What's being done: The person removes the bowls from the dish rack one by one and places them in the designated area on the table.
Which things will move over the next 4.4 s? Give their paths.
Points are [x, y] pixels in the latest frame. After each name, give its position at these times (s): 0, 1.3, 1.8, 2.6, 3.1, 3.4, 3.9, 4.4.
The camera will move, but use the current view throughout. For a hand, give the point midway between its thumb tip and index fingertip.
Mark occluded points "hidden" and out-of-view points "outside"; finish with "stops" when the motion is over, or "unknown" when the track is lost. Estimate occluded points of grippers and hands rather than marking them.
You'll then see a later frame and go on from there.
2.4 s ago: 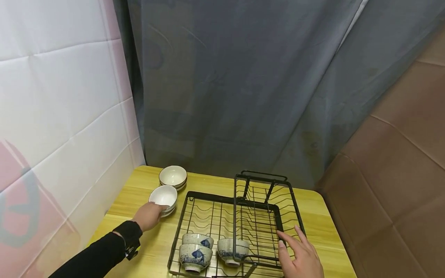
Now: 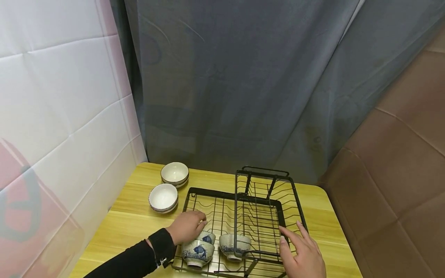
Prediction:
gray bowl with blue pattern: [205, 238] [203, 240] [206, 240] [204, 239] [203, 236] [204, 236] [203, 235] [200, 230]
left hand: [211, 225] [214, 237] [213, 236] [210, 231] [207, 228] [207, 229] [207, 228] [204, 219]

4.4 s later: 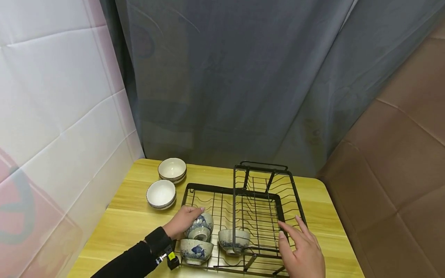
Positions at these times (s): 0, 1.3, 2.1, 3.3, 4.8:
gray bowl with blue pattern: [199, 226] [155, 241] [142, 241] [150, 246] [156, 253]
left hand: [203, 215] [159, 238] [157, 252] [162, 267] [199, 223]

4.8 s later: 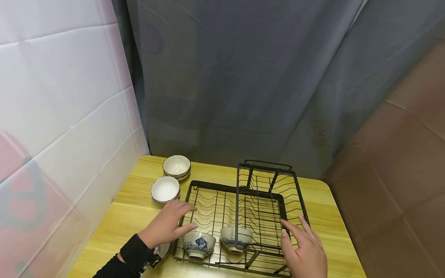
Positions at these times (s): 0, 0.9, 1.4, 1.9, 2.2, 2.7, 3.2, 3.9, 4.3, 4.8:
gray bowl with blue pattern: [236, 239] [236, 239] [236, 246] [239, 241] [238, 240] [239, 240] [240, 241] [240, 242] [240, 244] [237, 248]
left hand: [202, 219] [252, 237] [260, 247] [257, 247] [254, 240] [247, 243] [251, 245] [253, 243] [253, 245] [251, 251]

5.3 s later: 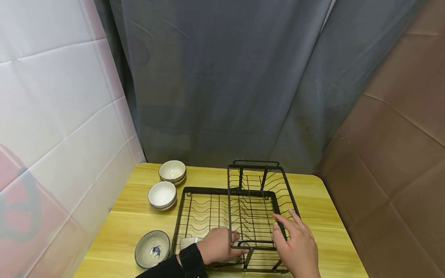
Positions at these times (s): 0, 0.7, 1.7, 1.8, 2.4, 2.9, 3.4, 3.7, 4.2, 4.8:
gray bowl with blue pattern: [230, 250] [227, 256] [203, 262] [199, 262] [179, 259] [163, 247] [155, 239] [151, 243] stops
left hand: [246, 252] [242, 255] [218, 256] [213, 258] [192, 252] [173, 246] [170, 255] [169, 259] stops

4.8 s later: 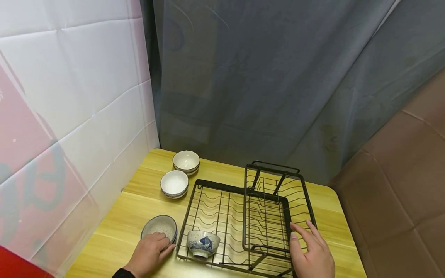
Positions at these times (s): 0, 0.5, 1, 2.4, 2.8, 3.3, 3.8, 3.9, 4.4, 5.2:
left hand: [175, 250] [175, 250] [175, 250] [192, 222] [204, 226] [216, 232] [222, 241] [222, 241] [221, 240] [217, 238]

